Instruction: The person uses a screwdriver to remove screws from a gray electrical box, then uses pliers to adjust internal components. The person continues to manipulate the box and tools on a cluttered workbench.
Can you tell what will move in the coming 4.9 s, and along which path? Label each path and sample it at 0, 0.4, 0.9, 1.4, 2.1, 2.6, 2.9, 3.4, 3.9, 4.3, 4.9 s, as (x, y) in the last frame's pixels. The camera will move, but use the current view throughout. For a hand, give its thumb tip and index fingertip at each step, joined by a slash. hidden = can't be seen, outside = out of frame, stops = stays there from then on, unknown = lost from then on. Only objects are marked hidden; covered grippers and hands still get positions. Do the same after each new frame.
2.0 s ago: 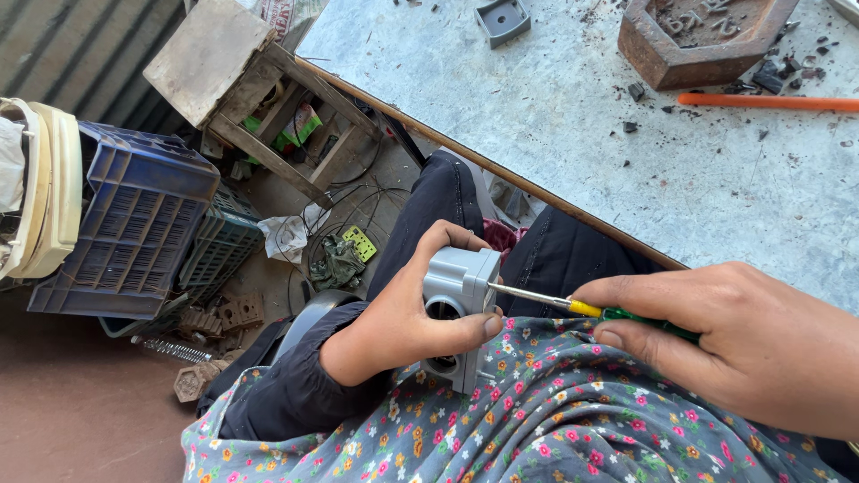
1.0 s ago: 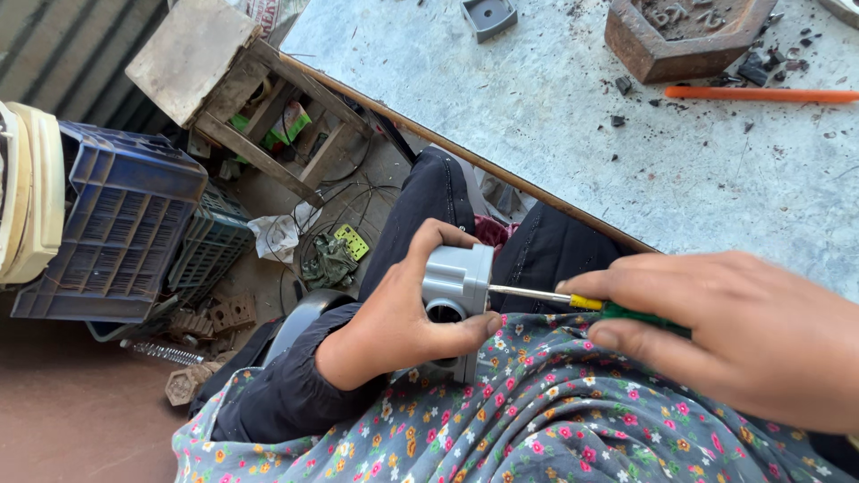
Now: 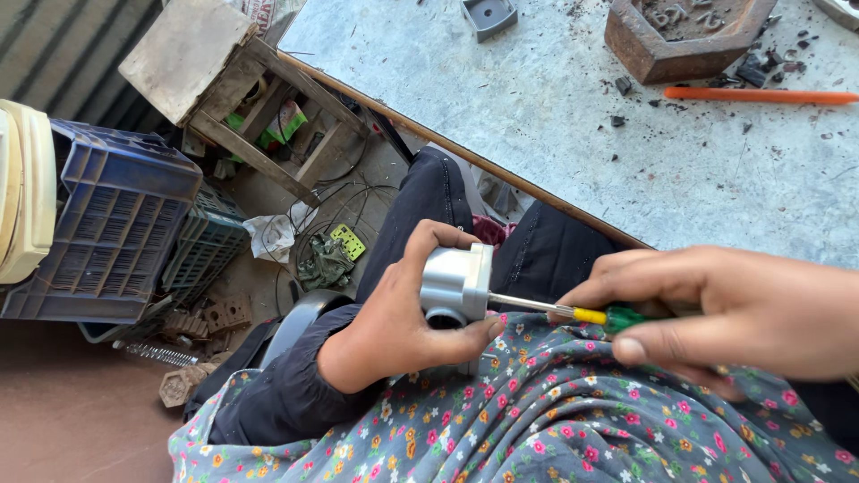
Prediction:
gray electrical box: (456, 301) (457, 303) (458, 319) (453, 324) (453, 319) (450, 304) (454, 320) (460, 334) (459, 320) (471, 332) (421, 282)
small green screwdriver with yellow collar: (596, 317) (573, 304) (578, 293) (583, 299) (587, 303) (568, 292) (588, 288) (595, 245) outside outside outside
large screwdriver with dark green handle: hidden hidden hidden hidden hidden hidden hidden outside outside outside (789, 115)
left hand: (495, 331)/(468, 241) (496, 323)/(469, 248) (480, 322)/(481, 253) (467, 319)/(478, 256) (481, 331)/(476, 252) (487, 318)/(466, 245) (483, 326)/(474, 258) (475, 320)/(493, 272) (475, 300)/(482, 245) (488, 348)/(499, 256) (415, 276)/(447, 208)
right hand: (623, 339)/(575, 309) (598, 348)/(542, 290) (616, 330)/(562, 264) (627, 329)/(576, 285) (608, 319)/(574, 298) (610, 342)/(557, 274) (615, 321)/(563, 273) (642, 254)/(577, 207) outside outside (782, 252)/(775, 205)

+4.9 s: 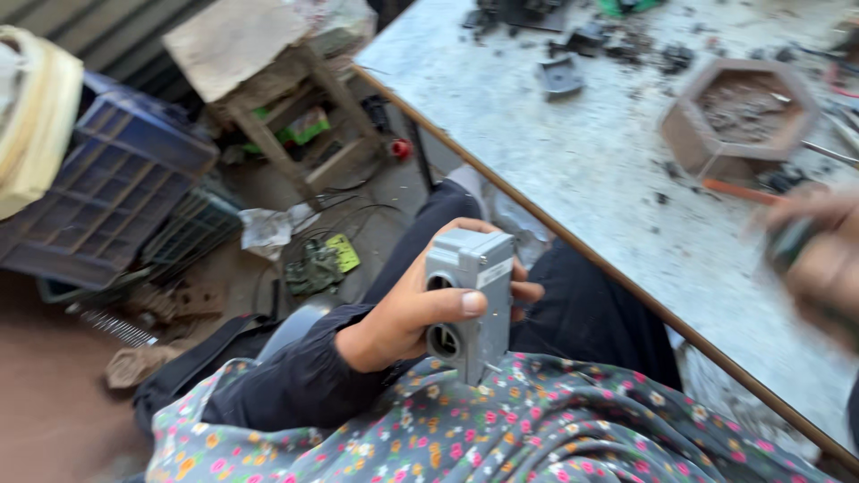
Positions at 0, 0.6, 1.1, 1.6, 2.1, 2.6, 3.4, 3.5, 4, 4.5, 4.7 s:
gray electrical box: (468, 303) (473, 312) (474, 317) (483, 313) (473, 314) (474, 305) (477, 314) (478, 309) stops
large screwdriver with dark green handle: (792, 244) (658, 376) (651, 372) (654, 367) (630, 340) (646, 342) (640, 303) (646, 313) (635, 325) (638, 314) (651, 320)
left hand: (475, 296)/(501, 243) (485, 336)/(510, 250) (485, 341)/(515, 254) (507, 351)/(504, 266) (504, 335)/(493, 269) (505, 328)/(493, 257) (511, 320)/(499, 260) (513, 319)/(499, 255) (514, 326)/(500, 264) (509, 319)/(496, 258) (504, 323)/(495, 250)
right hand: (763, 353)/(759, 313) (686, 397)/(659, 373) (680, 389)/(646, 367) (670, 387)/(635, 351) (653, 395)/(599, 315) (673, 390)/(627, 313) (682, 335)/(640, 269) (681, 352)/(644, 281) (664, 358)/(627, 311) (675, 356)/(637, 284) (689, 337)/(639, 309)

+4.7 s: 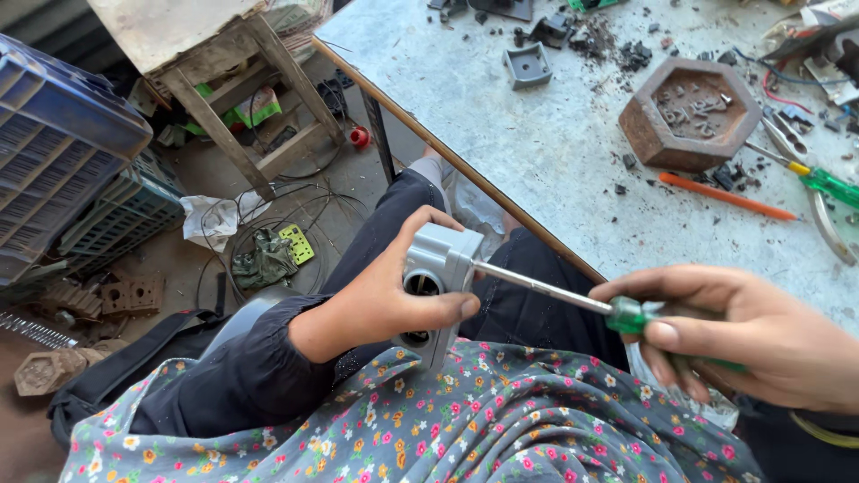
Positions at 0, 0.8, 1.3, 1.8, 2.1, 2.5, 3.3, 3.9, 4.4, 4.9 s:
large screwdriver with dark green handle: (604, 309) (595, 296) (596, 303) (594, 291) (602, 305) (595, 297) (600, 310) (581, 279) stops
left hand: (466, 309)/(460, 238) (473, 308)/(458, 242) (478, 311)/(459, 253) (478, 307)/(459, 255) (474, 311)/(463, 249) (477, 306)/(457, 246) (479, 316)/(464, 253) (473, 302)/(460, 261) (475, 299)/(464, 254) (476, 295)/(467, 254)
right hand: (634, 327)/(590, 301) (628, 335)/(611, 278) (620, 331)/(600, 293) (619, 336)/(602, 274) (646, 307)/(606, 300) (623, 330)/(604, 280) (627, 322)/(592, 315) (609, 307)/(588, 257) (617, 324)/(593, 255) (607, 321)/(582, 256)

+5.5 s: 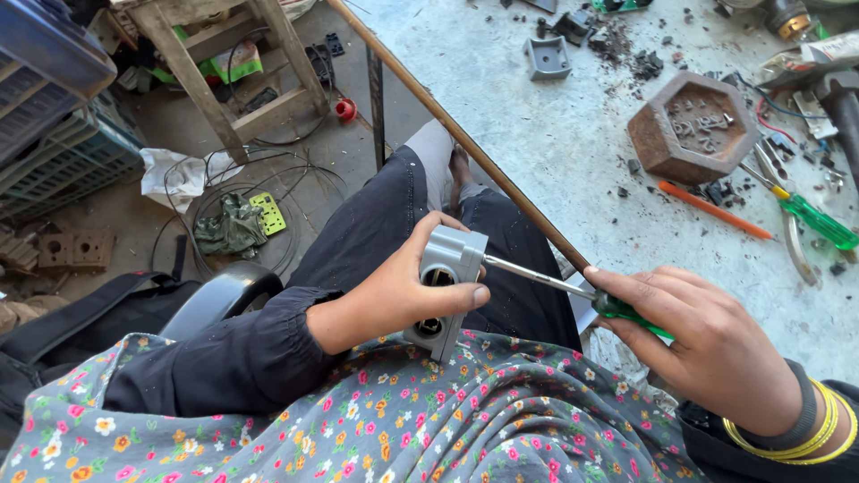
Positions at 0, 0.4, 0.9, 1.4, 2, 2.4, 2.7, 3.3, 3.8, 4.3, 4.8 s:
gray electrical box: (447, 290) (434, 300) stops
large screwdriver with dark green handle: (587, 294) (571, 308) (574, 318) (579, 333) (574, 330) (576, 329) (576, 328) (576, 331) (572, 327) (578, 326) (566, 321)
left hand: (480, 297)/(468, 241) (463, 313)/(453, 253) (456, 317)/(457, 255) (457, 325)/(455, 250) (459, 320)/(460, 256) (456, 317)/(458, 253) (455, 318)/(458, 253) (456, 322)/(458, 254) (458, 312)/(454, 247) (461, 314)/(454, 247) (455, 320)/(445, 258)
right hand: (610, 330)/(592, 271) (603, 334)/(578, 282) (604, 351)/(582, 304) (612, 339)/(580, 327) (612, 335)/(581, 326) (611, 335)/(581, 325) (610, 336)/(581, 325) (610, 332)/(575, 334) (607, 329)/(571, 335) (609, 325)/(571, 337) (592, 335)/(569, 317)

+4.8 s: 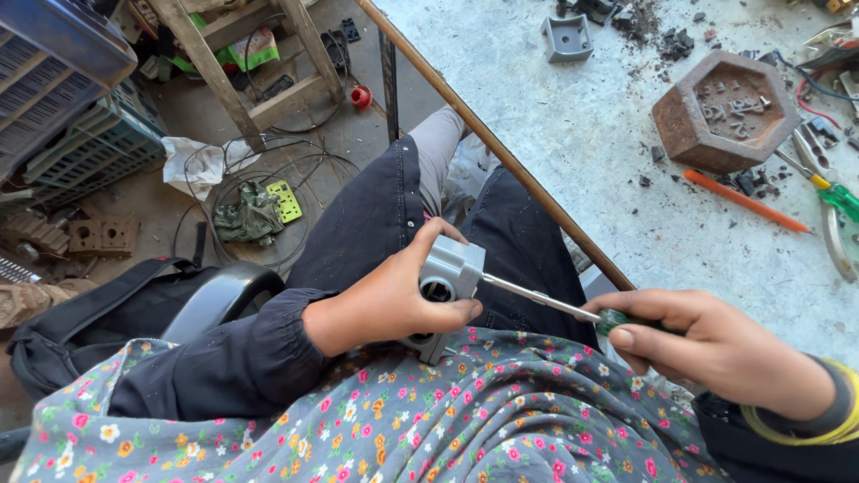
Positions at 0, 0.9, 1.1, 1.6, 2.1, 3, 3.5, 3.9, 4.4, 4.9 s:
large screwdriver with dark green handle: (591, 317) (593, 317) (589, 318) (594, 291) (599, 317) (592, 305) (590, 286) (598, 310) (587, 323) (578, 331)
left hand: (474, 316)/(464, 251) (472, 303)/(455, 230) (474, 309)/(459, 235) (477, 307)/(459, 243) (477, 310)/(460, 240) (475, 297)/(462, 233) (470, 296)/(464, 235) (446, 296)/(459, 234) (455, 321)/(471, 243) (471, 340)/(474, 268)
right hand: (618, 332)/(593, 312) (620, 328)/(583, 306) (610, 334)/(584, 317) (615, 315)/(594, 279) (628, 349)/(598, 306) (622, 348)/(593, 299) (622, 320)/(601, 281) (627, 339)/(601, 307) (618, 343)/(585, 322) (588, 353)/(561, 323)

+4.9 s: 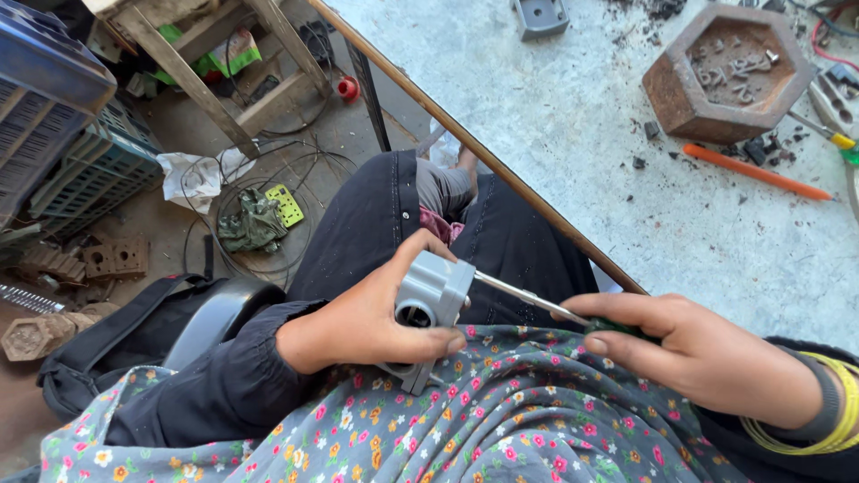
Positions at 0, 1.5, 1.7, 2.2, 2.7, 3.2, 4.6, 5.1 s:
gray electrical box: (429, 317) (432, 342) (434, 341) (471, 331) (430, 315) (434, 319) (443, 314) (432, 301)
large screwdriver with dark green handle: (578, 319) (595, 354) (585, 357) (615, 324) (635, 323) (613, 337) (590, 328) (634, 290)
left hand: (457, 346)/(457, 271) (461, 388)/(454, 297) (463, 391)/(456, 299) (506, 343)/(496, 284) (385, 309)/(464, 240) (424, 333)/(470, 247) (473, 342)/(472, 261) (465, 317)/(467, 239)
right hand: (589, 342)/(562, 313) (623, 368)/(583, 357) (608, 388)/(572, 360) (671, 384)/(624, 313) (657, 358)/(646, 323) (645, 364)/(613, 332) (603, 371)/(573, 305) (669, 328)/(662, 267)

